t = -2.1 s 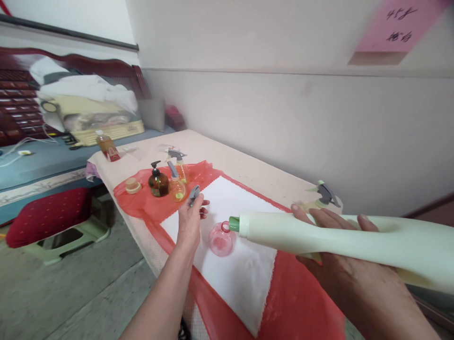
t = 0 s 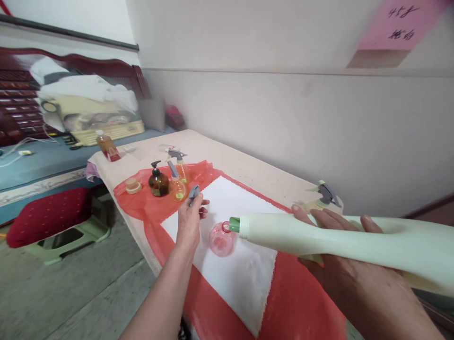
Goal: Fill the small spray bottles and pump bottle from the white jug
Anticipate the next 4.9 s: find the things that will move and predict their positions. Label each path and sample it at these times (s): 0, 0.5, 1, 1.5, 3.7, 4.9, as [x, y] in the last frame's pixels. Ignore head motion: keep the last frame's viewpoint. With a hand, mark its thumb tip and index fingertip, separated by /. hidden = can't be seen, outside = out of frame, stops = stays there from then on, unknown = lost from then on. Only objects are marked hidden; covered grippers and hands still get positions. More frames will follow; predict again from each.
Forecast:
white detergent jug with green spout: [358, 244] [359, 244] [359, 244] [360, 243] [300, 213] [285, 219]
grey spray head with pale green trigger: [193, 195] [193, 195] [194, 196] [194, 196] [229, 212] [210, 200]
left hand: [202, 192]/[203, 197] [202, 193]/[203, 198] [203, 193]/[203, 197] [203, 193]/[203, 197] [235, 224]/[235, 221] [226, 220]/[222, 212]
right hand: [316, 243]/[291, 218] [313, 243]/[293, 217] [312, 240]/[292, 215] [310, 239]/[293, 214] [288, 222]/[302, 208] [252, 244]/[261, 230]

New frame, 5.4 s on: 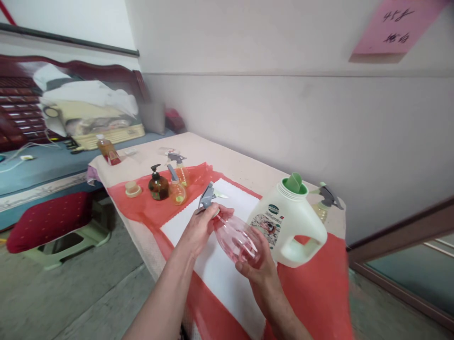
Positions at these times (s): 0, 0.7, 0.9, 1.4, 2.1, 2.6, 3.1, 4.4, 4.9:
clear pink bottle: [238, 240] [227, 242] [227, 240] [229, 239] [227, 244] [246, 245] [392, 228] hidden hidden
grey spray head with pale green trigger: [207, 197] [200, 194] [198, 195] [198, 195] [197, 199] [220, 229] outside hidden hidden
left hand: [217, 203]/[224, 210] [209, 200]/[214, 209] [209, 200]/[213, 208] [209, 200]/[212, 208] [209, 200]/[212, 208] [260, 243]/[246, 222] [229, 211]/[227, 209] [184, 191]/[182, 190] [190, 190]/[186, 184]
right hand: [241, 259]/[254, 228] [238, 250]/[234, 235] [246, 242]/[234, 233] [235, 256]/[246, 228] [240, 250]/[234, 238] [241, 255]/[263, 225] [387, 235]/[451, 232] unknown

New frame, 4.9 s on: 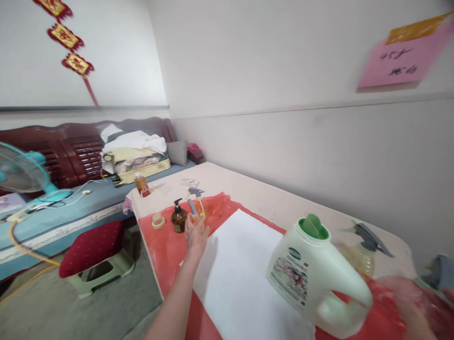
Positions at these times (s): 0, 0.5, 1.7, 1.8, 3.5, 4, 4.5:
white detergent jug with green spout: [315, 279] [315, 279] [315, 279] [315, 279] [315, 279] [327, 271] [408, 324]
clear yellow bottle: [198, 223] [226, 240] [251, 285] [246, 281] [246, 299] stops
grey spray head with orange trigger: [192, 208] [200, 211] [221, 234] [218, 233] [181, 233] [183, 232] [188, 233]
left hand: [207, 224]/[204, 217] [211, 226]/[209, 221] [227, 235]/[231, 247] [225, 234]/[229, 245] [187, 226]/[193, 230] [190, 226]/[195, 230] [195, 228]/[200, 232]

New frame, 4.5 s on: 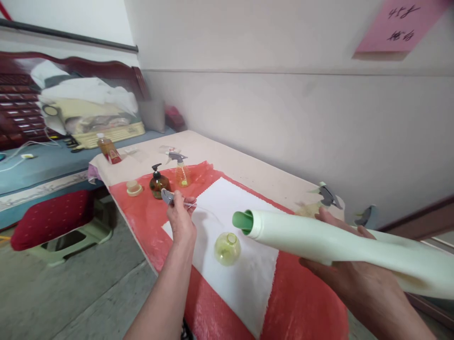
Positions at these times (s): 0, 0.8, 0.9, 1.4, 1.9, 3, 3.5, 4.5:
white detergent jug with green spout: [358, 247] [356, 252] [355, 253] [356, 253] [355, 253] [356, 254] [357, 254] [364, 256]
right hand: [304, 245]/[320, 209] [308, 247]/[301, 219] [306, 248]/[300, 220] [309, 251]/[300, 223] [310, 251]/[298, 224] [318, 257]/[292, 225] [322, 260]/[292, 225] [332, 260]/[301, 225]

